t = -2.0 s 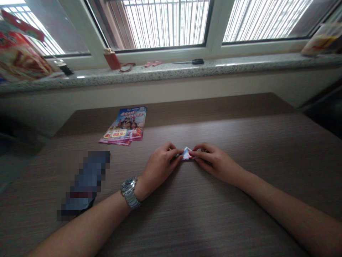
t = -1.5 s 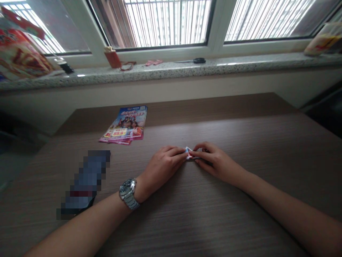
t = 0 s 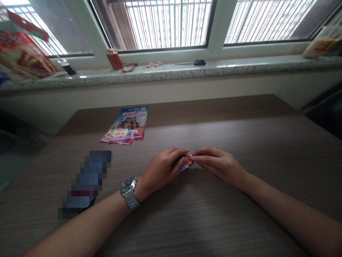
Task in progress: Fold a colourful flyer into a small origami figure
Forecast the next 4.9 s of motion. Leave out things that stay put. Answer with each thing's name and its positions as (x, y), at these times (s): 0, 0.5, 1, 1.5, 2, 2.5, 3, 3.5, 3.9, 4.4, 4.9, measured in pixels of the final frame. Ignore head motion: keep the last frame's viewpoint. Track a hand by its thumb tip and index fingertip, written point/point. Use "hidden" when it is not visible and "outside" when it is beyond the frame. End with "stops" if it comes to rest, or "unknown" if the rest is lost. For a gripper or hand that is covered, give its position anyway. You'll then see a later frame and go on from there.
right hand: (201, 164)/(190, 161) (200, 162)/(195, 148) (198, 161)/(195, 156) (198, 160)/(197, 158) (200, 156)/(199, 157) (202, 152)/(198, 154) (200, 156)/(199, 158) stops

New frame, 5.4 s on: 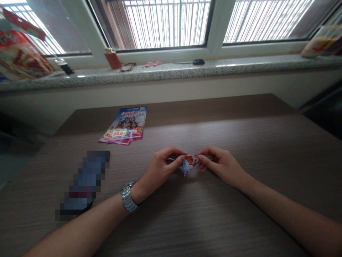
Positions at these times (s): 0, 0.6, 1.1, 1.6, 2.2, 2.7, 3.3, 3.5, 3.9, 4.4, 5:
left hand: (186, 158)/(187, 157) (187, 159)/(187, 159) (186, 158)/(187, 159) (188, 161)/(189, 162) (188, 160)/(189, 157) (188, 164)/(194, 161) (188, 160)/(189, 154) (187, 159)/(188, 154) (187, 159)/(188, 155) (186, 158)/(188, 154) (185, 156)/(185, 158)
right hand: (197, 158)/(196, 160) (197, 159)/(196, 160) (197, 159)/(195, 160) (193, 164)/(193, 166) (197, 158)/(195, 160) (195, 161)/(195, 162) (198, 155)/(198, 157) (196, 157)/(197, 158) stops

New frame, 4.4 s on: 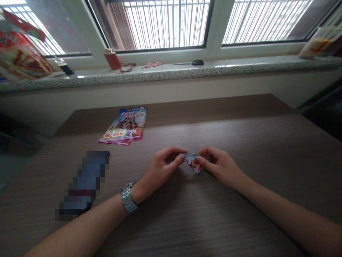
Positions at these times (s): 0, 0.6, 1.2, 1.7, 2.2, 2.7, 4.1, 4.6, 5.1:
left hand: (186, 158)/(188, 154) (185, 156)/(185, 158) (186, 156)/(185, 157) (185, 156)/(185, 158) (185, 154)/(185, 157) (186, 156)/(185, 158) (188, 159)/(186, 162) (188, 160)/(187, 162) (190, 162)/(191, 161)

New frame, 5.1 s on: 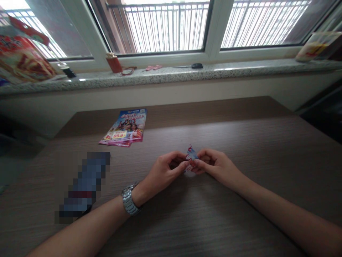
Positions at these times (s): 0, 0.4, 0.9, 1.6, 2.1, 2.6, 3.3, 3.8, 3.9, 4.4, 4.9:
small folded colourful flyer: (191, 158) (193, 158) (192, 160) (193, 168) (193, 168) (191, 169) (192, 165) (193, 168) (193, 167) (194, 164) (194, 164)
left hand: (190, 164)/(191, 162) (189, 162)/(190, 162) (189, 162)/(189, 165) (191, 167)/(191, 170) (191, 166)/(191, 167) (190, 166)/(190, 169) (188, 163)/(188, 164) (189, 165)/(189, 165) (189, 165)/(190, 164) (188, 162)/(189, 161) (187, 162)/(188, 161)

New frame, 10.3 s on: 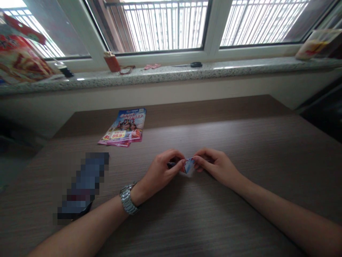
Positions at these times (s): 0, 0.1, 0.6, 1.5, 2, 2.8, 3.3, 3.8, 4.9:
small folded colourful flyer: (189, 164) (188, 164) (188, 161) (190, 156) (190, 157) (189, 159) (189, 160) (189, 159) (186, 160)
left hand: (185, 162)/(185, 165) (185, 161)/(185, 164) (185, 159)/(185, 163) (186, 170)/(193, 162) (187, 171)/(193, 162) (186, 170)/(190, 162) (185, 167)/(189, 161) (186, 169)/(190, 163) (187, 173)/(190, 161)
right hand: (193, 159)/(192, 162) (193, 159)/(192, 162) (188, 168)/(187, 166) (193, 161)/(190, 158) (194, 162)/(191, 154) (194, 164)/(188, 159) stops

